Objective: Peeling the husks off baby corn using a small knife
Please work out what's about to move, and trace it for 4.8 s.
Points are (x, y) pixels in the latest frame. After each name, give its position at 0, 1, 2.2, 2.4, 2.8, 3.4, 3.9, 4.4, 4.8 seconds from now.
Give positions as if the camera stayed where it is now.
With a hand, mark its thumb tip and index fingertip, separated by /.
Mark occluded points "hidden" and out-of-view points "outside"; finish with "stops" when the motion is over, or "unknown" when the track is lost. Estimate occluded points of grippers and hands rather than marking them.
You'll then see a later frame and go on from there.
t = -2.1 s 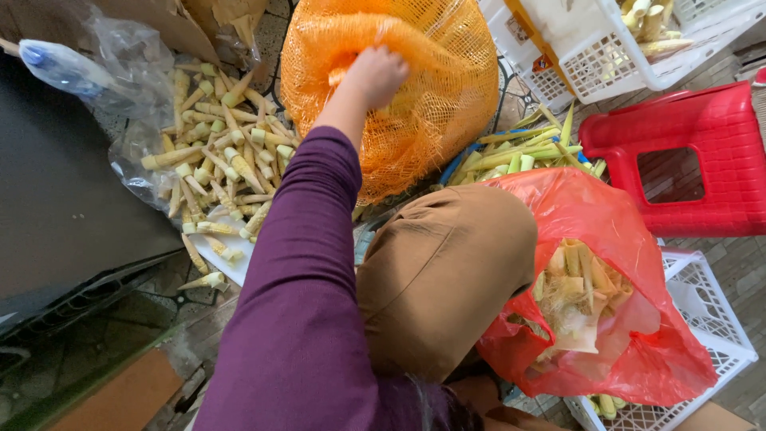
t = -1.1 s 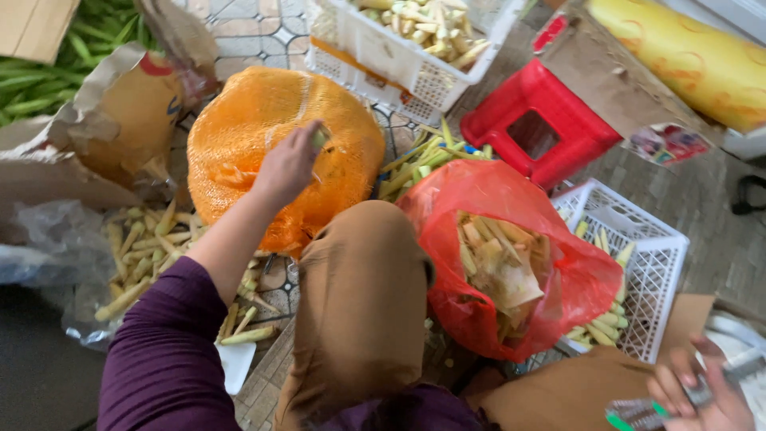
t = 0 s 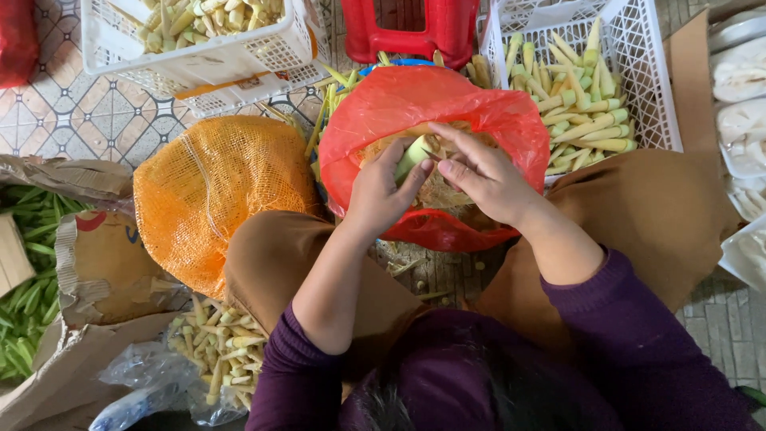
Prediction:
baby corn ear: (409, 162) (397, 172) (375, 191) (396, 191) (403, 198) (364, 182) (379, 168) (386, 160) (389, 158)
small utility knife with green handle: (448, 159) (436, 151) (472, 210) (447, 193) (452, 184) (434, 157) (402, 164) (403, 160) (408, 157)
left hand: (428, 164)/(425, 145) (421, 165)/(408, 144) (371, 157)/(380, 155) (386, 155)/(396, 153) (418, 168)/(425, 173) (360, 156)/(373, 147) (382, 162)/(392, 154) (384, 162)/(391, 146) (381, 161)/(391, 144)
right hand: (445, 164)/(431, 128) (425, 150)/(419, 142) (421, 151)/(429, 146) (401, 168)/(409, 162) (426, 159)/(428, 157) (414, 171)/(419, 130) (407, 162)/(394, 147) stops

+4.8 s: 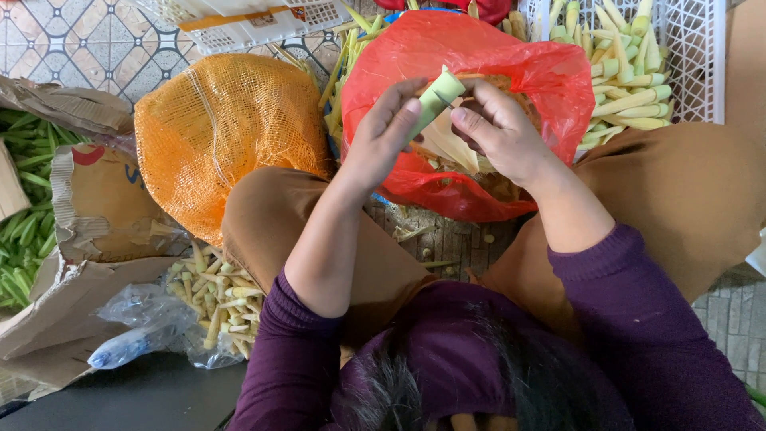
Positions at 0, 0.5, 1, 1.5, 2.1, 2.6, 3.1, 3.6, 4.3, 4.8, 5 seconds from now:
baby corn ear: (429, 105) (427, 108) (431, 107) (427, 106) (428, 109) (409, 78) (437, 94) (436, 87) (375, 77) (419, 104) (434, 97)
small utility knife with green handle: (450, 105) (457, 106) (456, 104) (461, 106) (482, 134) (488, 141) (484, 148) (485, 148) (482, 133) (480, 123) (500, 133)
left hand: (420, 106)/(432, 90) (436, 120)/(430, 100) (437, 124)/(428, 99) (424, 114)/(432, 96) (423, 122)/(422, 101) (411, 100)/(410, 72) (441, 101)/(431, 74) (444, 102)/(429, 76) (345, 69)/(326, 45) (379, 66)/(384, 82) (395, 74)/(406, 47)
right hand: (451, 111)/(439, 94) (458, 113)/(444, 93) (460, 113)/(447, 93) (465, 114)/(454, 99) (466, 116)/(450, 99) (468, 116)/(448, 98) (466, 98)/(446, 82) (465, 100)/(446, 81) (461, 130)/(449, 123) (449, 124)/(451, 123) (470, 115)/(472, 119)

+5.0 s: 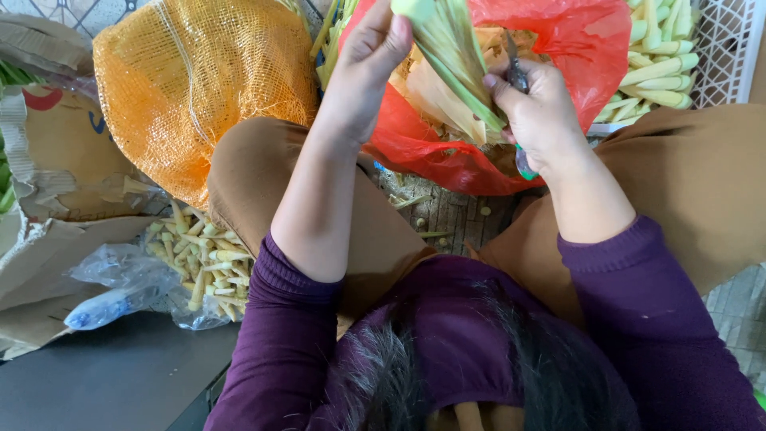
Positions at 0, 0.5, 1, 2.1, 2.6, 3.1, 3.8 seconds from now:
baby corn ear: (449, 55) (443, 36) (446, 41) (441, 40) (440, 47) (422, 34) (402, 10)
small utility knife with green handle: (519, 102) (515, 59) (490, 72) (507, 101) (492, 68) (509, 65) (523, 56)
left hand: (407, 22)/outside (407, 10)/outside (426, 23)/outside (407, 12)/outside (418, 18)/outside outside outside
right hand: (487, 78)/(489, 83) (492, 59)/(493, 45) (469, 81)/(469, 76) (467, 66)/(451, 76) (469, 73)/(464, 80) (478, 73)/(484, 30) (488, 74)/(484, 43)

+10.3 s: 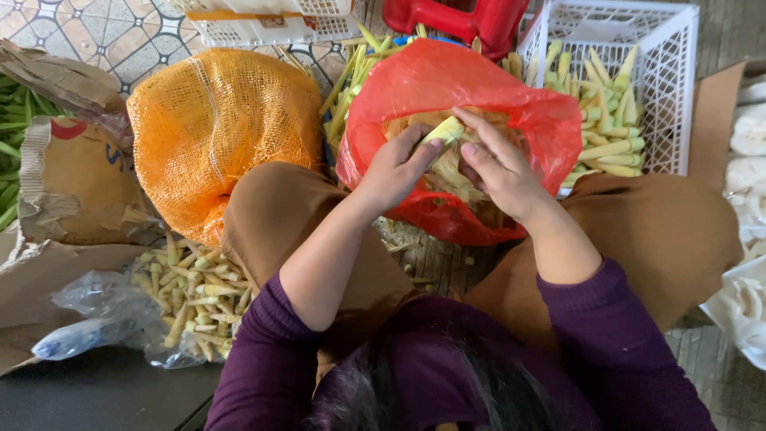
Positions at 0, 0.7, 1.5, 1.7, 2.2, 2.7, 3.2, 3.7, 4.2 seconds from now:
baby corn ear: (438, 138) (447, 149) (424, 172) (428, 161) (424, 191) (446, 158) (434, 159) (418, 151) (420, 144)
small utility knife with green handle: (544, 198) (466, 151) (505, 203) (493, 172) (478, 163) (493, 154) (499, 161) (539, 147) hidden
left hand: (439, 141)/(441, 143) (456, 157)/(450, 151) (437, 150)/(441, 159) (447, 159)/(444, 150) (439, 140)/(464, 174) (447, 150)/(454, 131) (453, 143)/(452, 137) (436, 133)/(436, 127) (426, 131)/(439, 136)
right hand: (475, 146)/(458, 114) (473, 146)/(459, 130) (474, 141)/(473, 129) (463, 143)/(465, 123) (462, 162)/(463, 155) (461, 147)/(470, 131) (472, 141)/(477, 144) (526, 116)/(530, 120) (469, 143)/(461, 107)

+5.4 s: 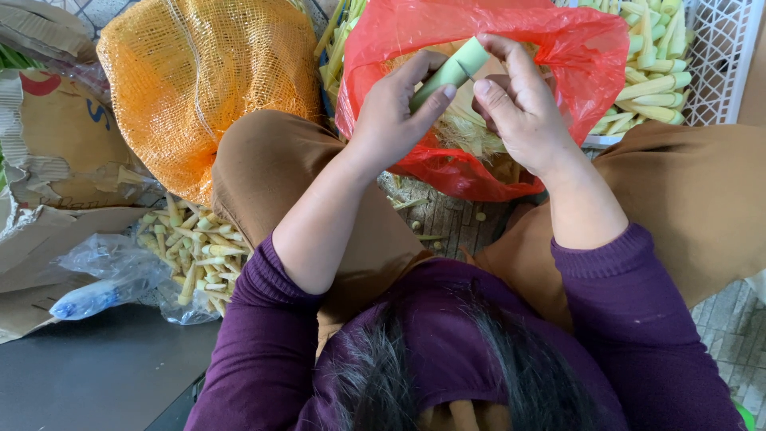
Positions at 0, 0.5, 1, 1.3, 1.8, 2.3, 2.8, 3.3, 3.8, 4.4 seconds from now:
baby corn ear: (448, 77) (459, 69) (458, 70) (458, 68) (464, 66) (459, 70) (455, 71) (456, 50) (464, 54) (444, 38)
small utility knife with green handle: (469, 77) (475, 74) (482, 73) (486, 75) (487, 73) (489, 76) (490, 78) (500, 99) (510, 121) (501, 133)
left hand: (452, 90)/(449, 72) (444, 76)/(458, 76) (453, 83)/(454, 60) (458, 87)/(461, 68) (448, 77)/(464, 66) (457, 84)/(463, 64) (456, 91)/(453, 67) (445, 66)/(453, 46) (461, 63)/(461, 29) (443, 52)/(437, 16)
right hand: (477, 83)/(477, 46) (482, 82)/(475, 78) (485, 80)/(474, 62) (490, 81)/(477, 62) (494, 78)/(480, 52) (493, 83)/(480, 63) (494, 83)/(476, 65) (492, 89)/(473, 75) (496, 72)/(473, 46) (478, 80)/(459, 63)

